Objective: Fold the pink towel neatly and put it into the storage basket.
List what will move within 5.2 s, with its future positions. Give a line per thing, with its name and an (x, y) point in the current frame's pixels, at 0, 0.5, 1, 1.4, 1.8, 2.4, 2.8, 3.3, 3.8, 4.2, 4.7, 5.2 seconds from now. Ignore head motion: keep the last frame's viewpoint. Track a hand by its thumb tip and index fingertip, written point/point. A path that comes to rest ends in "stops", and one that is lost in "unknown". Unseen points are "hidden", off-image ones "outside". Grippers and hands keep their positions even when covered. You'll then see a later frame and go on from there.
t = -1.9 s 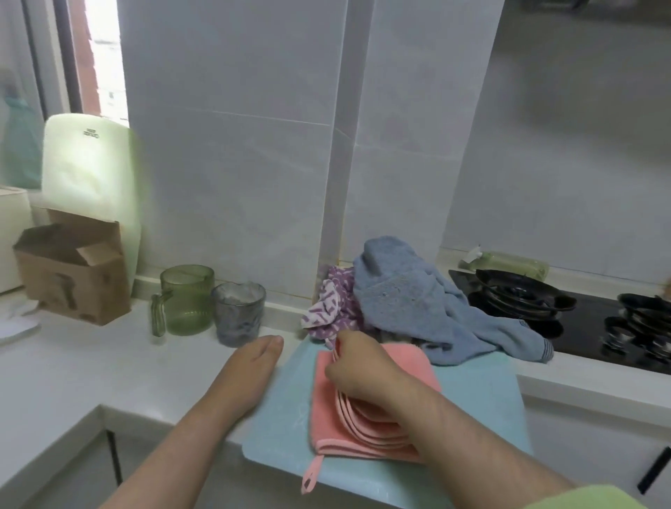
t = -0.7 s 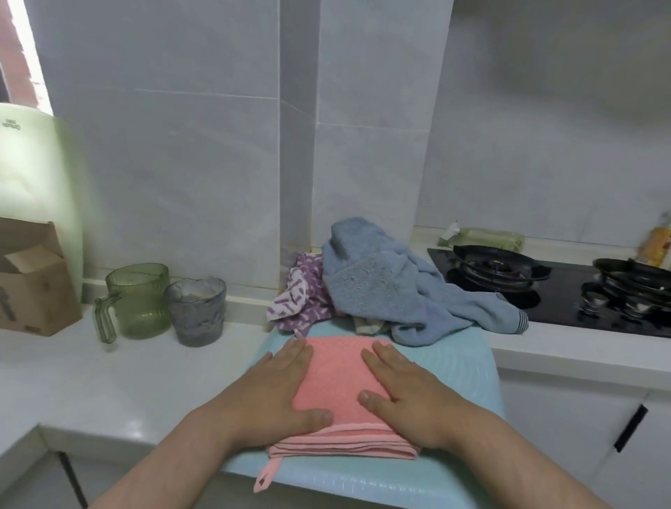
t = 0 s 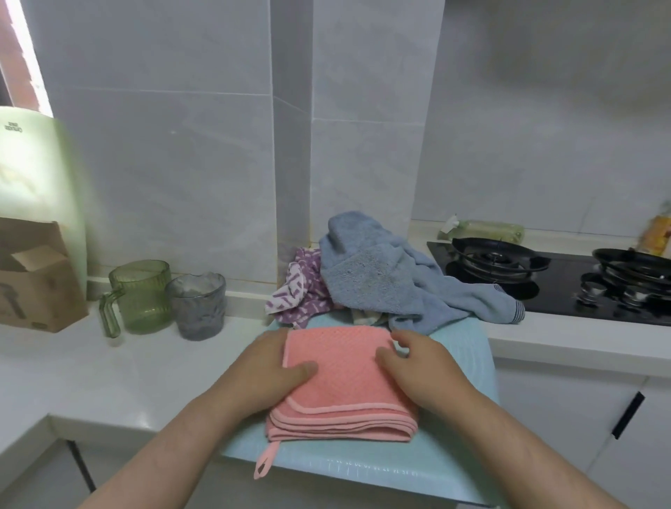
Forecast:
pink towel: (342, 384) (339, 384) (362, 355) (366, 356) (368, 353) (370, 371) (374, 382) (366, 354) (366, 351) (372, 351) (369, 350) (377, 352)
left hand: (319, 360)/(311, 339) (299, 365)/(295, 360) (332, 346)/(330, 322) (340, 355)/(334, 325) (335, 346)/(335, 321) (316, 350)/(323, 354) (339, 402)/(336, 331) (324, 368)/(328, 329) (336, 319)/(329, 325) (336, 345)/(332, 329) (343, 338)/(334, 319) (329, 307)/(329, 329)
right hand: (378, 346)/(388, 334) (375, 364)/(386, 360) (393, 359)/(392, 333) (394, 362)/(395, 324) (413, 376)/(396, 335) (424, 341)/(410, 343) (407, 400)/(415, 336) (398, 364)/(404, 324) (403, 330)/(404, 328) (406, 345)/(413, 323) (405, 327)/(412, 318) (421, 320)/(421, 329)

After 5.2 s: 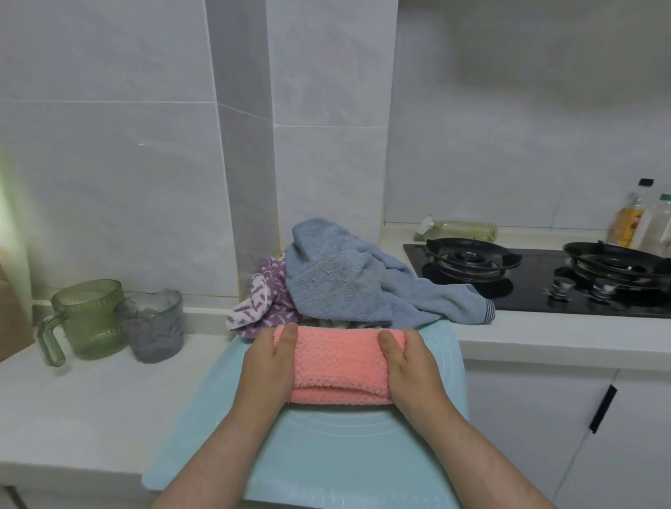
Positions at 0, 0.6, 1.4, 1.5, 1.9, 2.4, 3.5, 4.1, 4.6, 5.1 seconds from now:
pink towel: (340, 364) (340, 367) (337, 362) (335, 353) (379, 231) (606, 139) outside outside outside outside
left hand: (288, 320)/(289, 343) (281, 326)/(286, 347) (284, 337)/(291, 352) (282, 334)/(291, 346) (340, 207)/(332, 236) (543, 150)/(537, 141) outside outside outside outside
right hand: (384, 328)/(385, 338) (387, 331)/(384, 346) (377, 331)/(376, 345) (375, 321)/(377, 338) (429, 239)/(426, 247) outside/(664, 153) outside outside outside outside

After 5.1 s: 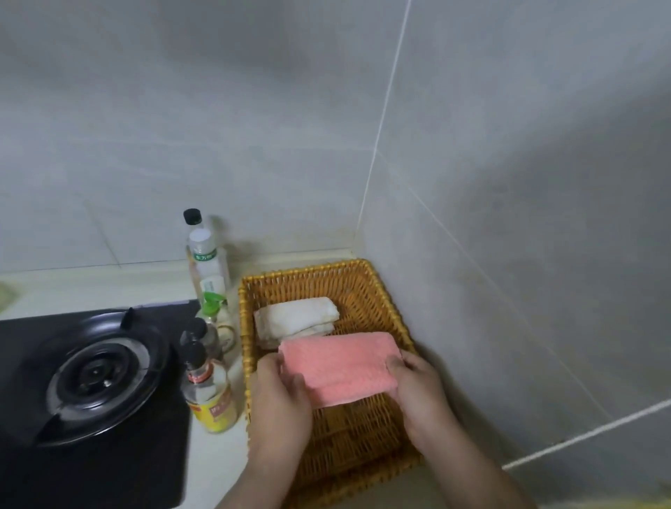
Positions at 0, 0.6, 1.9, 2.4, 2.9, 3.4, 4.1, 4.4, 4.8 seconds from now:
pink towel: (341, 367) (316, 353) (316, 346) (311, 352) stops
left hand: (294, 373)/(287, 357) (293, 356)/(278, 366) (290, 339)/(279, 301) (299, 359)/(270, 319) (305, 357)/(273, 317) (287, 319)/(282, 297) (278, 337)/(258, 295) (196, 430)/(181, 379) unknown
right hand: (387, 356)/(385, 350) (348, 343)/(350, 335) (330, 325)/(323, 302) (325, 339)/(321, 315) (328, 341)/(322, 313) (333, 319)/(328, 307) (344, 318)/(336, 295) (318, 370)/(305, 342) outside

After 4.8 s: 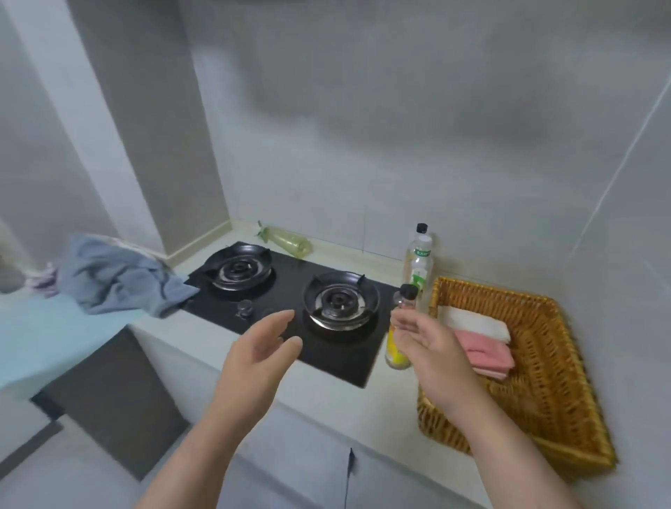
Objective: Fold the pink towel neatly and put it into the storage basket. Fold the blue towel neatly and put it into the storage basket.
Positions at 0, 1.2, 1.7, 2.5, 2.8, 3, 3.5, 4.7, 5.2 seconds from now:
blue towel: (117, 278) (117, 278) (117, 278) (117, 278) (117, 278) (117, 278) (117, 278) (81, 275) (40, 251)
left hand: (303, 338)/(297, 309) outside outside outside outside (8, 222)/(17, 215) (45, 232)/(57, 221) (17, 247)/(13, 247) outside
right hand: (392, 330)/(388, 309) outside outside (56, 230)/(51, 222) (71, 227)/(66, 220) (70, 230)/(63, 223) (72, 240)/(68, 233) (80, 236)/(85, 245) (27, 205)/(34, 209)

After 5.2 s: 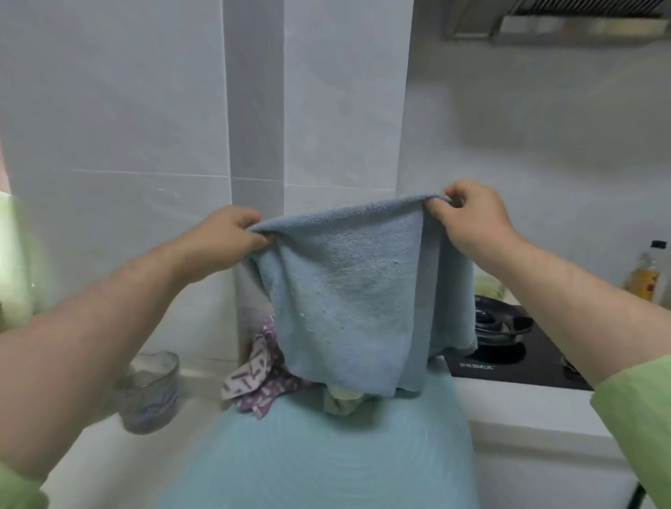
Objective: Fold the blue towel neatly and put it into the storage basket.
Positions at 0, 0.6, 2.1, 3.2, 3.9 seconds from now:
blue towel: (362, 294) (311, 355) (307, 446) (326, 482) (308, 487)
left hand: (265, 240)/(261, 246) (235, 239)/(234, 240) (199, 433)/(186, 445) (259, 453)/(283, 453) (246, 458)/(275, 436)
right hand: (430, 195)/(435, 203) (425, 225)/(417, 230) (396, 450)/(397, 429) (365, 454)/(352, 423) (312, 456)/(306, 465)

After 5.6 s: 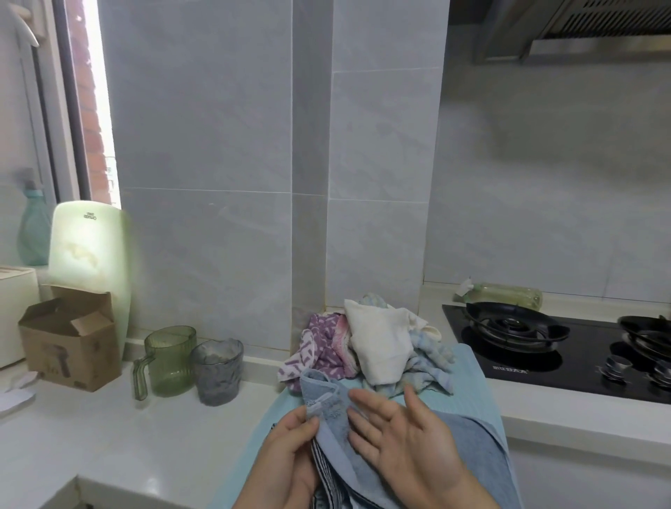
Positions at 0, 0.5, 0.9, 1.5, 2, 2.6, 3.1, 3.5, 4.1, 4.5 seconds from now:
blue towel: (362, 457) (326, 398) (312, 339) (361, 323) (355, 338) (370, 337) (382, 324) (388, 328) (380, 385) (370, 407)
left hand: (324, 427)/(335, 410) (305, 301)/(311, 294) (298, 208)/(311, 203) (281, 204)/(297, 202) (278, 223)/(290, 223) (277, 235)/(298, 225) (273, 235)/(279, 232) (272, 222)/(276, 212) (277, 261)/(283, 270) (296, 322)/(289, 332)
right hand: (406, 395)/(360, 400) (356, 369)/(340, 357) (355, 357)/(352, 353) (453, 301)/(436, 296) (489, 304)/(473, 311) (501, 267)/(517, 272) (520, 224)/(529, 226) (519, 231)/(514, 215) (513, 278)/(511, 270) (464, 353)/(462, 346)

